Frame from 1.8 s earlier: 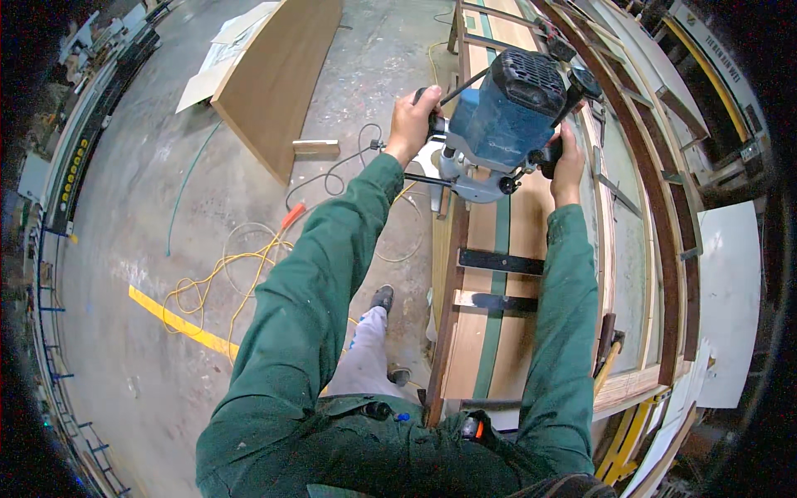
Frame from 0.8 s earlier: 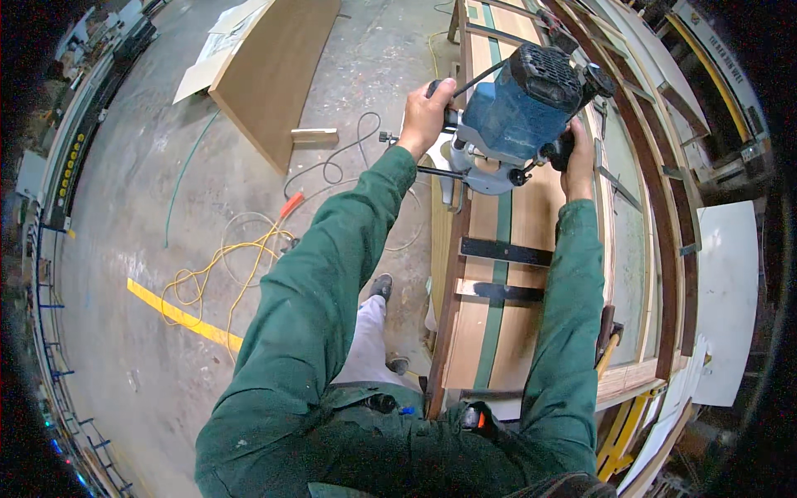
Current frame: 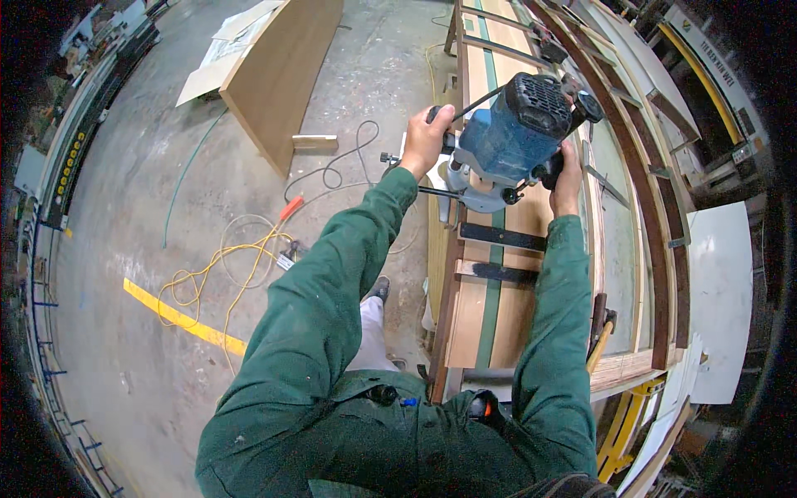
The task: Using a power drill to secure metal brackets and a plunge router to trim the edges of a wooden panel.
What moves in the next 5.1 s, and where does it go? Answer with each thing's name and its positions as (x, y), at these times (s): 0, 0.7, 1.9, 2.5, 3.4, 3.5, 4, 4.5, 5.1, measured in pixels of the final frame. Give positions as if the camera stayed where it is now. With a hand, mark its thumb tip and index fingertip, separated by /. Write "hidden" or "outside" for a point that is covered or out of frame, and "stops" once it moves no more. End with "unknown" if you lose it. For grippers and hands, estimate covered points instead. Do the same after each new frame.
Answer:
blue plunge router: (511, 142) (513, 155) (502, 152) (501, 137) (504, 125) (503, 125) (505, 132) (505, 143) (505, 145)
right hand: (569, 141)/(555, 152) (572, 154)/(556, 163) (564, 164)/(545, 173) (562, 147)/(544, 155) (560, 127)/(543, 139) (560, 127)/(543, 139) (563, 134)/(546, 147) (564, 146)/(546, 156) (563, 144)/(546, 155)

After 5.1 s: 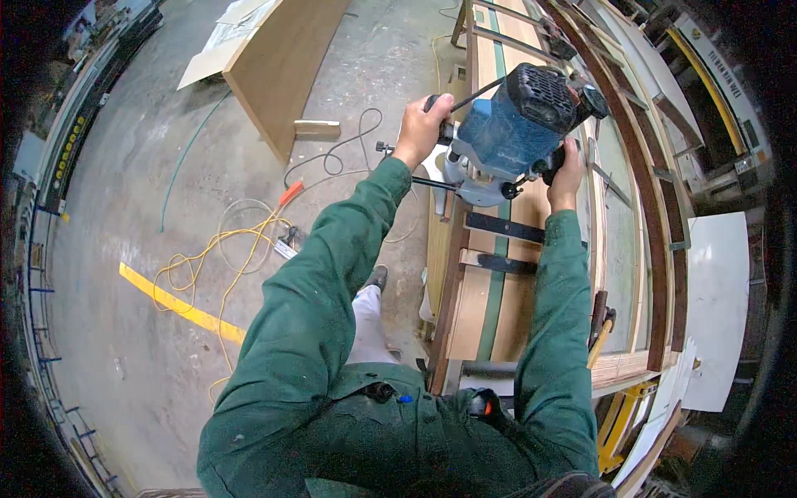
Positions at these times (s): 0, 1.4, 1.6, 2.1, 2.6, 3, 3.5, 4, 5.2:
blue plunge router: (513, 134) (515, 115) (518, 116) (518, 124) (518, 135) (519, 139) (519, 140) (518, 132) (519, 119)
left hand: (450, 98)/(447, 120) (456, 80)/(455, 101) (457, 82)/(455, 103) (458, 89)/(455, 109) (459, 97)/(455, 117) (458, 99)/(454, 120) (456, 97)/(454, 116) (457, 90)/(457, 111) (461, 82)/(460, 103)
right hand: (571, 138)/(554, 148) (571, 112)/(555, 123) (573, 115)/(557, 125) (576, 125)/(559, 136) (578, 138)/(562, 143) (579, 143)/(562, 154) (579, 148)/(559, 157) (578, 140)/(559, 149) (577, 123)/(559, 135)

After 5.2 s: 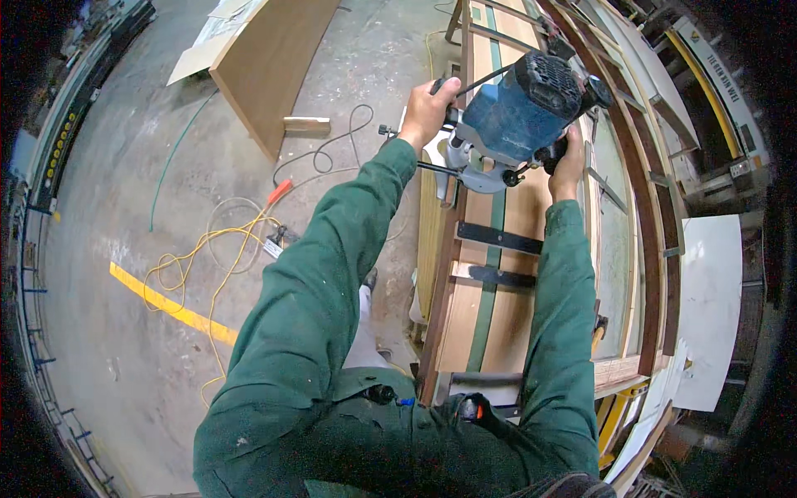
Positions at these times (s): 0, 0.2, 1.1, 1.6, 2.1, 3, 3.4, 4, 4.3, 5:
blue plunge router: (514, 121) (513, 128) (513, 146) (505, 135) (503, 115) (515, 112) (516, 135) (520, 147) (486, 156) (478, 305)
left hand: (454, 82)/(452, 104) (452, 89)/(450, 111) (449, 100)/(448, 123) (444, 86)/(442, 107) (449, 68)/(446, 90) (457, 73)/(455, 95) (454, 94)/(452, 116) (458, 104)/(454, 124) (388, 126)/(395, 140) (365, 271)/(375, 288)
right hand: (575, 126)/(556, 138) (576, 133)/(558, 144) (578, 151)/(559, 161) (571, 151)/(549, 161) (568, 128)/(546, 139) (576, 117)/(558, 129) (578, 138)/(560, 148) (581, 156)/(565, 156) (560, 157)/(549, 163) (564, 299)/(542, 301)

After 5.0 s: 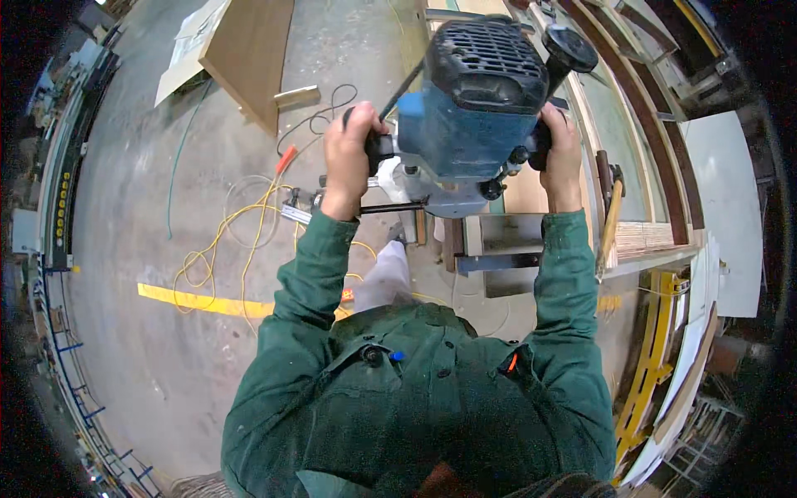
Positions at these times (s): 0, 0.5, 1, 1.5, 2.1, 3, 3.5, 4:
blue plunge router: (471, 118) (481, 122) (469, 115) (466, 90) (463, 90) (465, 100) (467, 112) (477, 124)
left hand: (364, 105)/(378, 127) (387, 102)/(396, 126) (383, 93)/(394, 120) (390, 62)/(395, 84) (375, 63)/(381, 85) (378, 81)/(387, 104) (377, 91)/(387, 115) (389, 97)/(397, 123)
right hand: (549, 103)/(533, 117) (557, 112)/(543, 124) (546, 102)/(532, 119) (563, 111)/(543, 123) (464, 226)/(473, 235) (529, 101)/(519, 102) (532, 114)/(528, 122) (541, 133)/(536, 142)

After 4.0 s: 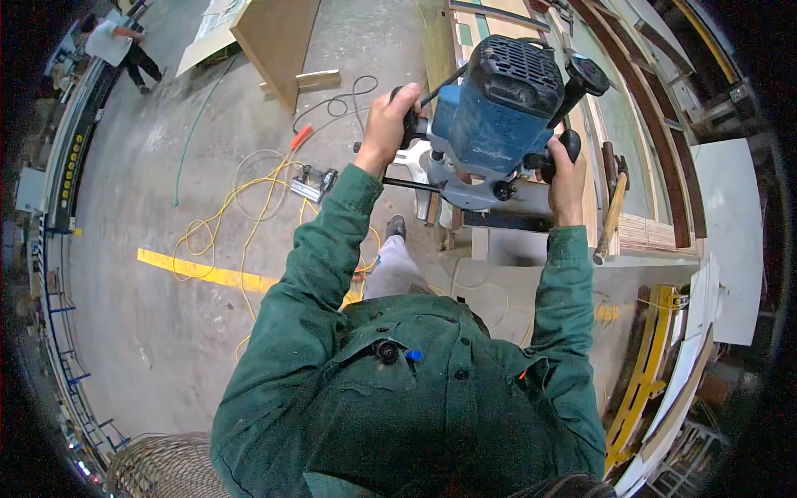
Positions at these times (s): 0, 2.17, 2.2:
right hand: (553, 137)/(548, 146) (550, 121)/(546, 123) (549, 120)/(546, 122)

